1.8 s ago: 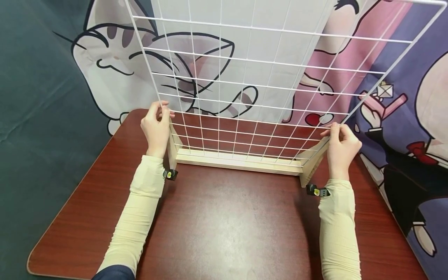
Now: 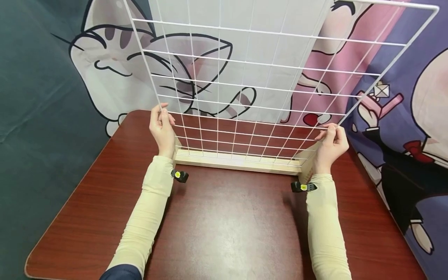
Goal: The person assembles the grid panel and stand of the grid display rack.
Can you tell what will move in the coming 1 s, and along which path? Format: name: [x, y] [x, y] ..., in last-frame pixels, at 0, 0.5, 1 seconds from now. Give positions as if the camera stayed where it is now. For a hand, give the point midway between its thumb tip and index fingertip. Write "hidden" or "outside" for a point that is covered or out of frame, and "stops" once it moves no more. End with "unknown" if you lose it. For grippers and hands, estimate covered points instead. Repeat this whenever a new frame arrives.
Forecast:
white wire grid panel: [255, 86] [254, 82] [252, 76]
light wooden rack stand: [238, 163] [239, 158] [238, 152]
left hand: [165, 106] [168, 102] [171, 97]
right hand: [330, 125] [327, 119] [323, 114]

